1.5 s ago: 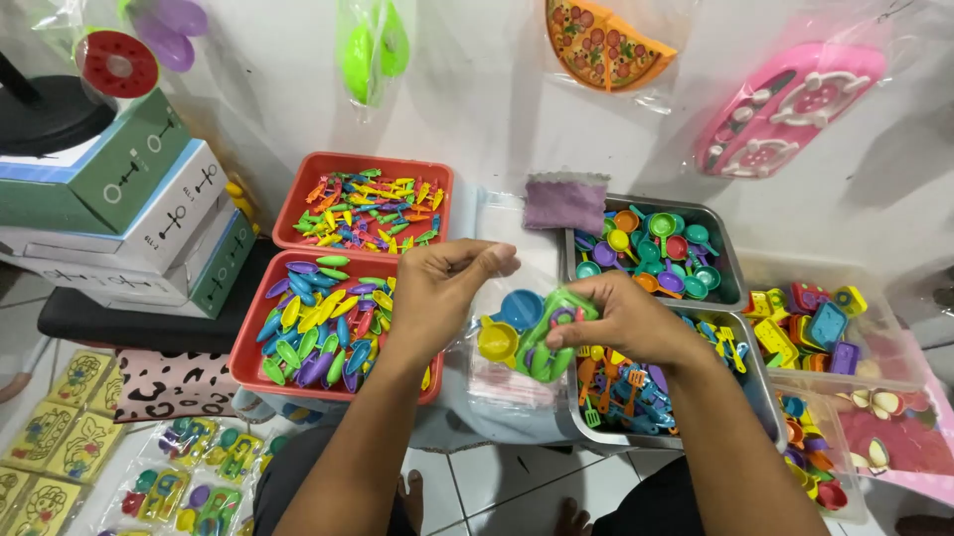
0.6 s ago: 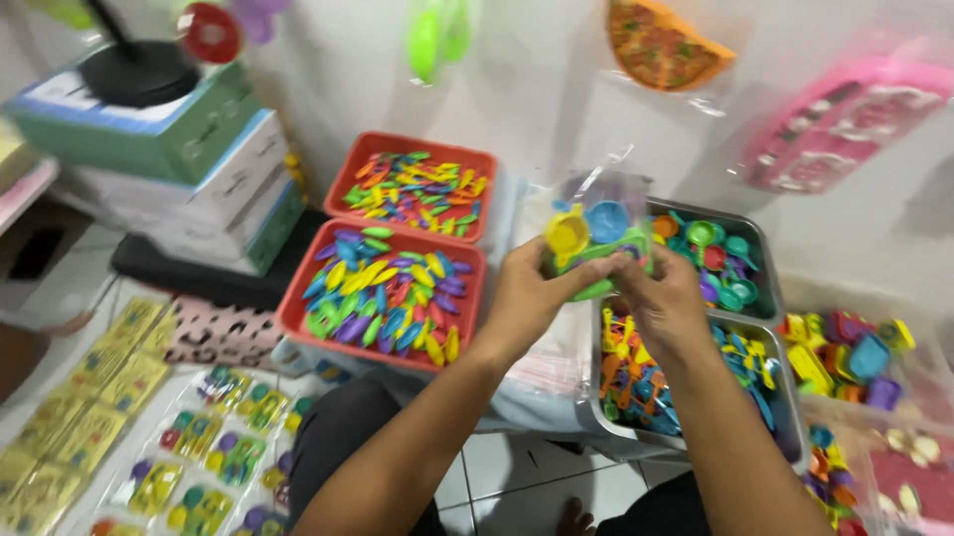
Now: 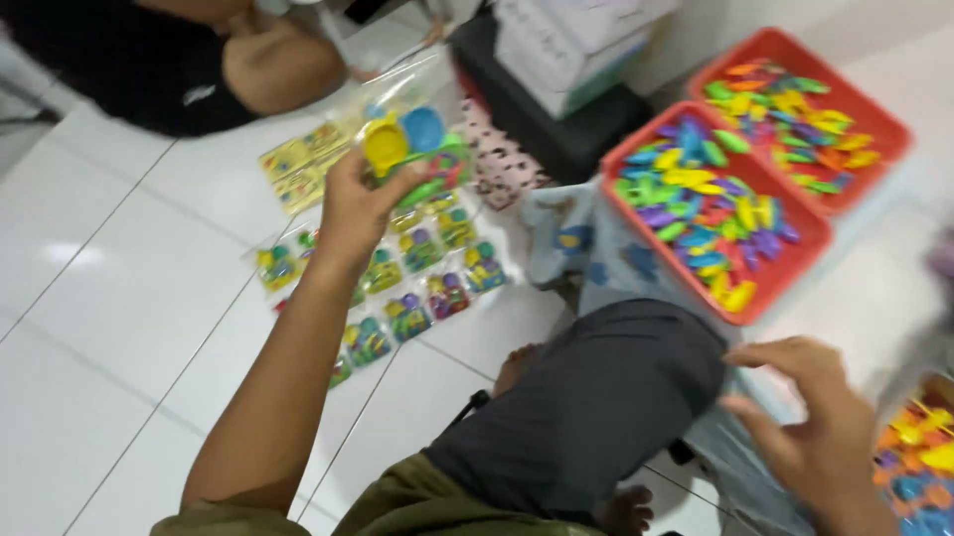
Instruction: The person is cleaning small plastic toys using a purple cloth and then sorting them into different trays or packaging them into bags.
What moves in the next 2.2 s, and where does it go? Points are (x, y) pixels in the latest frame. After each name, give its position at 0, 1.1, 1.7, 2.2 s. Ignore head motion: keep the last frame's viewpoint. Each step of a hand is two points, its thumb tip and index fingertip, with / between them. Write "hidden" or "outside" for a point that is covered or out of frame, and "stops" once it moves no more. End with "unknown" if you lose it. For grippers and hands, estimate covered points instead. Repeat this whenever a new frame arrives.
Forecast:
clear bag of toy kitchenware: (411, 141) (254, 327) (436, 296) (443, 292)
left hand: (423, 172)/(413, 155) (258, 329)/(239, 335) (437, 299)/(418, 303) (443, 295)/(424, 298)
right hand: (721, 406)/(743, 361) (639, 364)/(639, 366) (633, 385)/(628, 380) (620, 382)/(615, 375)

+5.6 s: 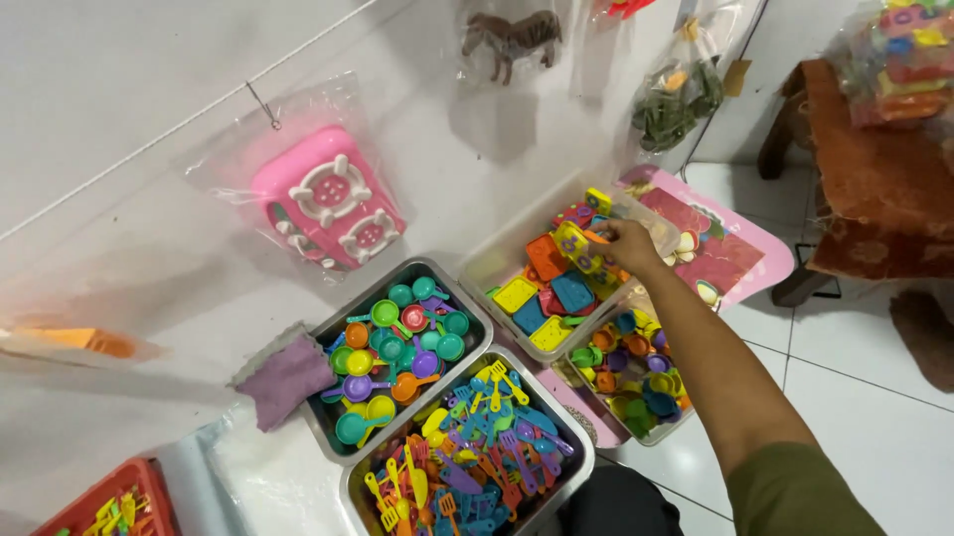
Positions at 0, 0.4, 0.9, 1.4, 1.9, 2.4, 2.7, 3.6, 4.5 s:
orange toy stove: (595, 237) (556, 252) outside outside outside outside outside outside outside
purple cloth: (286, 380) (286, 380) (286, 380) (265, 397) outside outside outside outside outside
right hand: (590, 250)/(592, 228) (567, 247)/(569, 243) (297, 512)/(293, 501) (272, 413)/(279, 404) outside outside outside outside outside

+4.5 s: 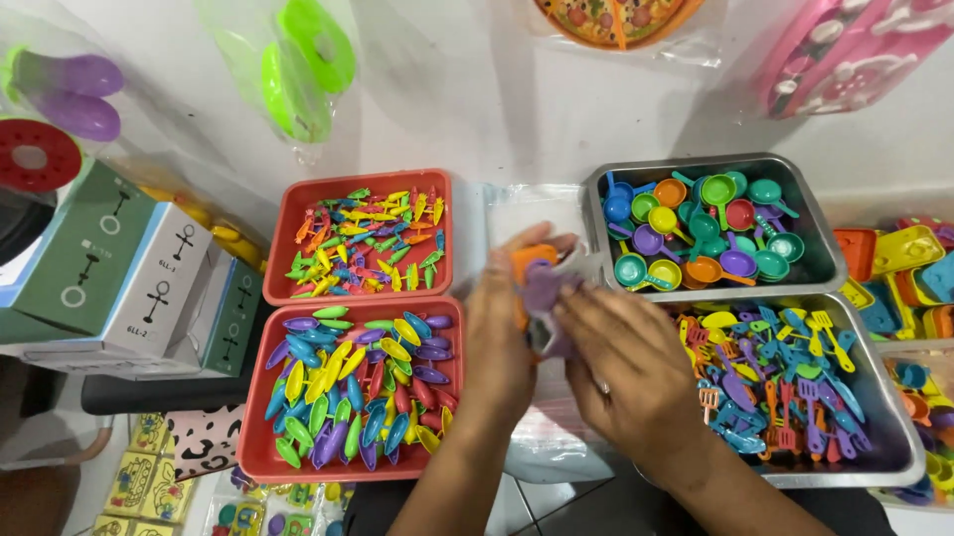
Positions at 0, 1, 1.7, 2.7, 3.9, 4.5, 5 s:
orange toy stove: (531, 274) (542, 305) (581, 295) (536, 287) (515, 298) hidden hidden
purple cloth: (555, 302) (580, 307) (610, 294) (564, 326) (560, 324) (580, 307) (599, 298)
left hand: (495, 256)/(547, 227) (499, 277)/(560, 237) (575, 290)/(599, 248) (491, 266)/(556, 226) (457, 275)/(516, 226) (526, 303)/(596, 260) (569, 301)/(584, 275)
right hand: (569, 349)/(558, 303) (581, 336)/(580, 311) (597, 317)/(609, 283) (553, 358)/(549, 335) (570, 357)/(571, 339) (576, 345)/(574, 317) (602, 325)/(607, 303)

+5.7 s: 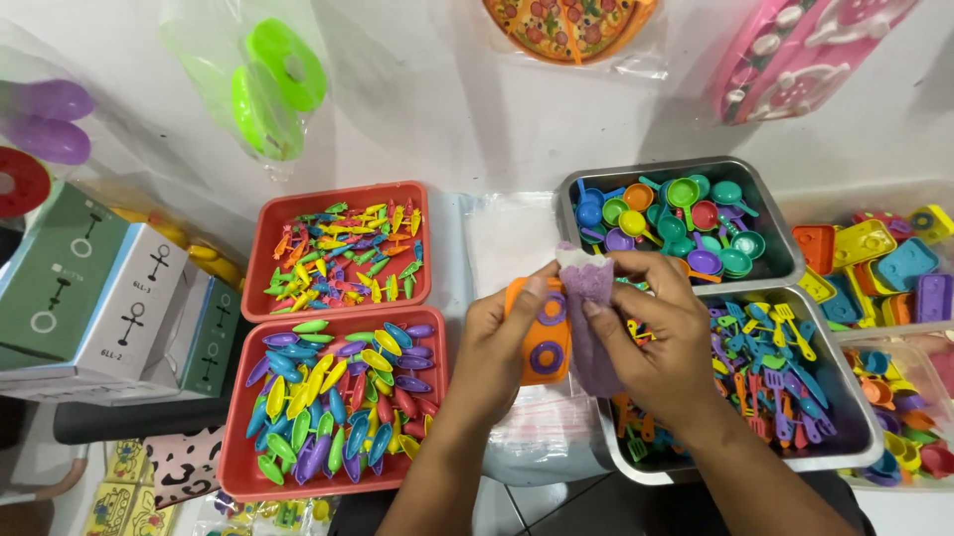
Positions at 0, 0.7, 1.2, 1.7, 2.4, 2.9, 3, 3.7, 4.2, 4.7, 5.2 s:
orange toy stove: (540, 331) (481, 302) (508, 302) (478, 302) (511, 272) (509, 270) (508, 269) (505, 266) (493, 273) (482, 279) (471, 295)
purple cloth: (592, 317) (533, 320) (532, 315) (578, 321) (518, 341) (509, 336) (535, 306) (511, 346) (533, 336) (484, 360) (501, 360)
left hand: (536, 283)/(564, 277) (435, 260)/(477, 230) (437, 294)/(524, 248) (432, 266)/(468, 239) (462, 275)/(514, 238) (454, 273)/(500, 230) (492, 279)/(523, 239) (451, 260)/(513, 218) (474, 262)/(551, 234) (408, 260)/(488, 218) (428, 256)/(475, 219)
right hand: (589, 297)/(583, 291) (547, 361)/(542, 338) (545, 348)/(543, 343) (620, 281)/(606, 279) (532, 399)/(499, 325) (534, 380)/(493, 303) (543, 362)/(527, 282) (505, 388)/(493, 315) (503, 389)/(516, 285) (479, 408)/(473, 327) (505, 381)/(492, 316)

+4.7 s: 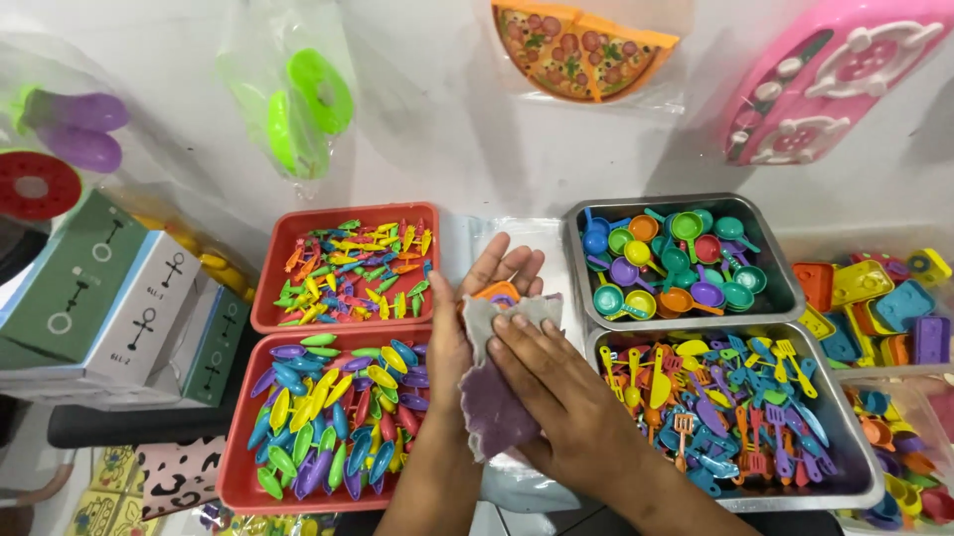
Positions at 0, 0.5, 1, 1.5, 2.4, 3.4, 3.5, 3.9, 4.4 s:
orange toy stove: (499, 298) (487, 314) (486, 320) (462, 329) (508, 320) (554, 303) (562, 331) (538, 330) (538, 330)
purple cloth: (499, 378) (517, 378) (516, 426) (525, 366) (558, 379) (639, 301) (648, 299) (631, 314) (559, 361)
left hand: (428, 276)/(507, 238) (450, 273)/(495, 239) (439, 274)/(480, 250) (479, 283)/(525, 243) (475, 280)/(522, 284) (539, 309)/(538, 259) (552, 324)/(540, 303) (586, 321)/(574, 302) (537, 297)/(560, 309)
right hand: (492, 426)/(491, 345) (519, 400)/(510, 335) (513, 419)/(500, 396) (530, 409)/(512, 317) (558, 371)/(549, 331) (664, 265)/(657, 264) (668, 264)/(669, 259) (610, 293)/(631, 270) (564, 344)/(560, 299)

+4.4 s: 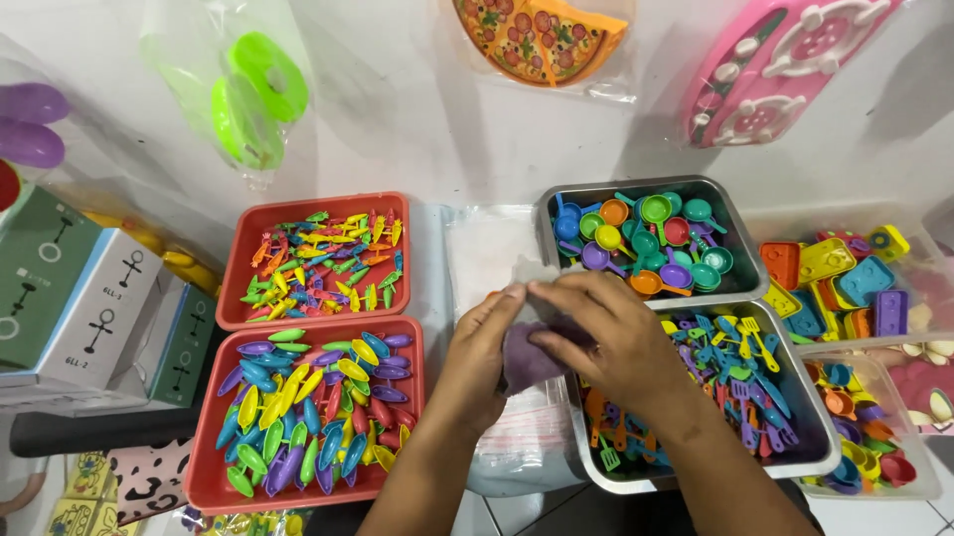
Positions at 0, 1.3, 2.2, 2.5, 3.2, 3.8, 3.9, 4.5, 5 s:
orange toy stove: (494, 315) (494, 315) (494, 315) (494, 315) (539, 311) (564, 292) (553, 273) (532, 289) (541, 306)
purple cloth: (531, 348) (557, 348) (569, 346) (582, 357) (674, 291) (618, 318) (563, 337) (545, 357) (563, 344)
left hand: (509, 286)/(533, 298) (551, 358)/(563, 351) (549, 343)/(543, 341) (538, 340)/(530, 332) (513, 335)/(497, 309) (497, 285)/(528, 263) (500, 285)/(551, 306) (488, 290)/(567, 324) (506, 296)/(565, 298)
right hand: (534, 332)/(530, 287) (570, 330)/(569, 316) (607, 309)/(609, 289) (592, 356)/(597, 327) (651, 265)/(668, 261) (614, 311)/(600, 293) (548, 346)/(540, 305) (525, 367)/(524, 326) (539, 346)/(536, 307)

